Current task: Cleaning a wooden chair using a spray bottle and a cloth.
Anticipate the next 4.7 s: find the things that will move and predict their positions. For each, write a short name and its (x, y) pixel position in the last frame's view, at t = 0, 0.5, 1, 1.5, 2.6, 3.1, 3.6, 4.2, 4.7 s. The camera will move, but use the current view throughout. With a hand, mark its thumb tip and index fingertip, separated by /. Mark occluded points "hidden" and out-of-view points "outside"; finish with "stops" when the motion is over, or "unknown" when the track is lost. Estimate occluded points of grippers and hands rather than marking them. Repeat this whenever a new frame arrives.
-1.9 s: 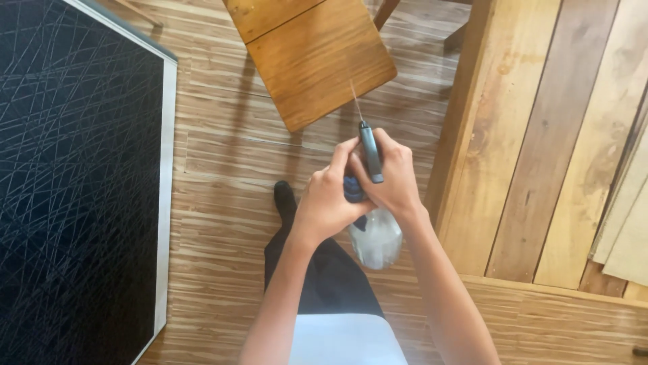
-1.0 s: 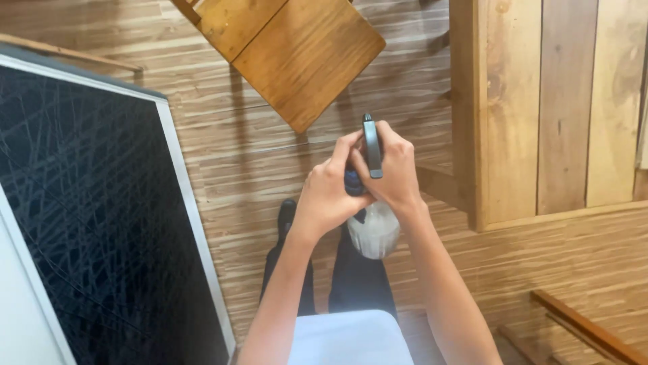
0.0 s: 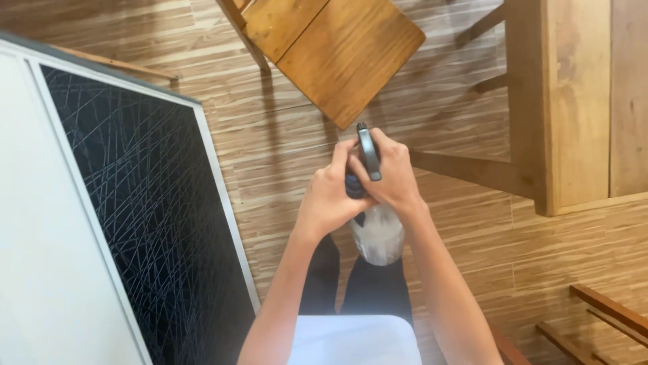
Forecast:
clear spray bottle with black trigger: (377, 217) (438, 243) (478, 263) (605, 234) outside outside outside outside outside
dark blue cloth: (353, 187) (397, 204) (427, 220) (503, 219) (611, 100) (622, 109) (610, 118) (608, 113) (583, 132)
left hand: (383, 198)/(358, 140) (432, 213)/(400, 154) (461, 228)/(432, 171) (524, 223)/(530, 169) (608, 106)/(643, 42) (624, 110)/(647, 55) (615, 112)/(621, 76) (623, 97)/(621, 85) (606, 113)/(607, 107)
right hand: (349, 157)/(364, 150) (390, 173)/(405, 160) (416, 183)/(428, 172) (500, 187)/(531, 159) (597, 81)/outside (596, 98)/(636, 51) (588, 106)/(627, 44) (605, 93)/outside (592, 119)/(622, 75)

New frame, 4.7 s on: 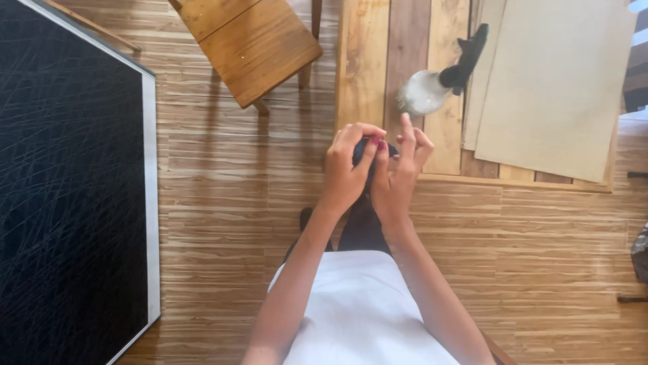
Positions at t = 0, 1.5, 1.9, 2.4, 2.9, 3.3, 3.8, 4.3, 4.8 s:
dark blue cloth: (369, 152) outside outside outside outside outside outside outside outside
left hand: (376, 137)/(379, 134) outside outside outside outside outside outside outside outside
right hand: (384, 146)/(415, 118) outside (161, 0)/outside outside outside outside outside outside outside

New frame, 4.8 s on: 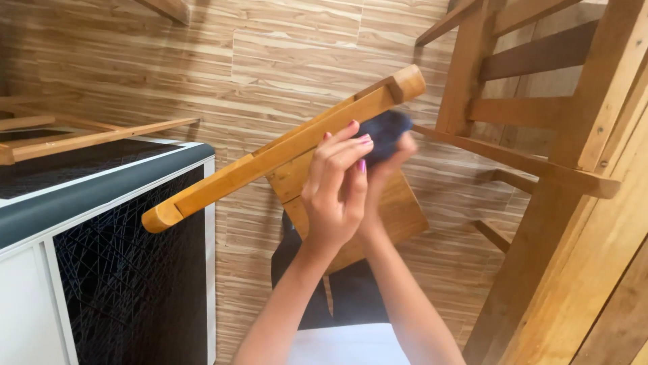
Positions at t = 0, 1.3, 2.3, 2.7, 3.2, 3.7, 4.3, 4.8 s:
dark blue cloth: (382, 137) (365, 160) (349, 164) (338, 137) (337, 136) (329, 168) (343, 146) (333, 136)
left hand: (358, 160)/(367, 147) (309, 193)/(310, 183) (320, 211)/(323, 195) (328, 171)/(329, 153) (325, 181)/(325, 162) (299, 206)/(292, 196) (327, 167)/(325, 149) (330, 167)/(322, 149)
right hand: (356, 145)/(393, 131) (346, 169)/(377, 152) (333, 175)/(366, 161) (338, 143)/(352, 130) (339, 142)/(359, 129) (323, 176)/(337, 167) (330, 147)/(351, 133) (333, 153)/(348, 130)

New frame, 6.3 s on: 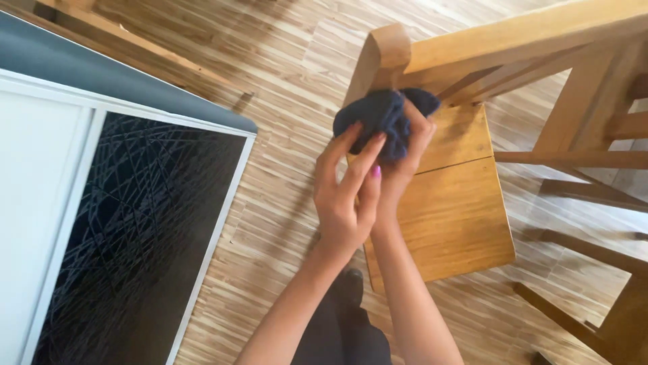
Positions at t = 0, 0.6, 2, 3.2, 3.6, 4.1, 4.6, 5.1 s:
dark blue cloth: (383, 122) (365, 180) (395, 185) (435, 200) (409, 206) (404, 211) (393, 205) (435, 325)
left hand: (375, 166)/(377, 139) (365, 209)/(368, 191) (378, 204)/(377, 195) (416, 235)/(416, 212) (390, 230)/(386, 209) (381, 225)/(371, 205) (386, 242)/(383, 225) (420, 324)/(419, 304)
right hand: (374, 131)/(398, 109) (367, 185)/(375, 171) (382, 200)/(393, 175) (420, 204)/(441, 197) (398, 214)/(413, 196) (393, 224)/(403, 204) (387, 219)/(389, 201) (439, 362)/(462, 328)

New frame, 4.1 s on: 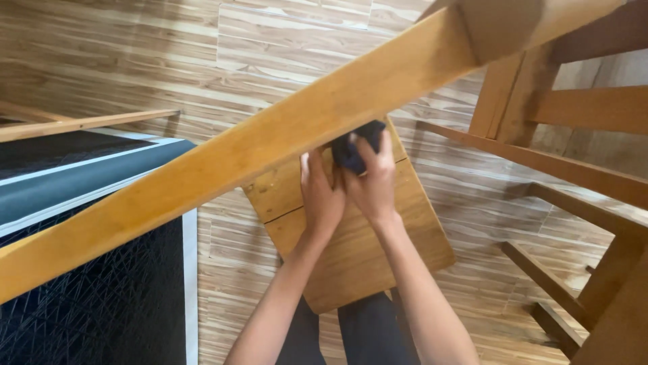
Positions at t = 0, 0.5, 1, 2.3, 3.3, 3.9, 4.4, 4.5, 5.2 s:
dark blue cloth: (356, 146) (349, 140) (365, 282) hidden hidden outside outside outside hidden
left hand: (336, 166)/(322, 144) (338, 186)/(331, 166) (352, 281)/(363, 256) unknown
right hand: (346, 163)/(352, 136) (344, 159)/(344, 136) (357, 329)/(388, 287) unknown

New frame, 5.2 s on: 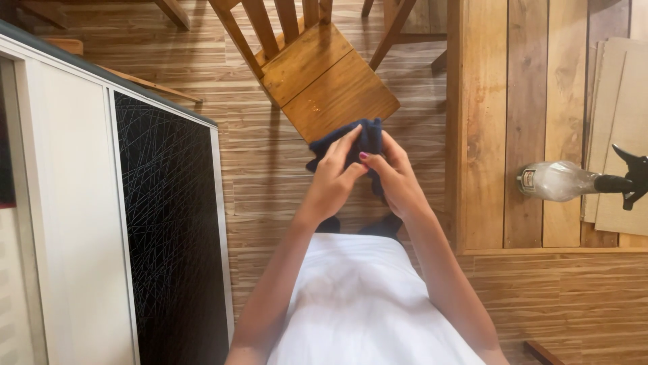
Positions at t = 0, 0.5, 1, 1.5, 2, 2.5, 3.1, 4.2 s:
dark blue cloth: (356, 147) (376, 148) (365, 150) (375, 134) (353, 140) (357, 143) (366, 138) (381, 151)
left hand: (362, 163)/(356, 125) (369, 151)/(370, 121) (361, 183)/(359, 122) (349, 153)/(354, 135) (336, 134)/(351, 146) (338, 127)/(333, 124) (340, 136)/(334, 124) (352, 156)/(341, 139)
right hand: (364, 157)/(359, 134) (382, 143)/(378, 135) (368, 146)/(395, 98) (380, 124)/(408, 81) (381, 145)/(379, 132) (382, 143)/(388, 120) (387, 140)/(385, 120) (415, 104)/(416, 104)

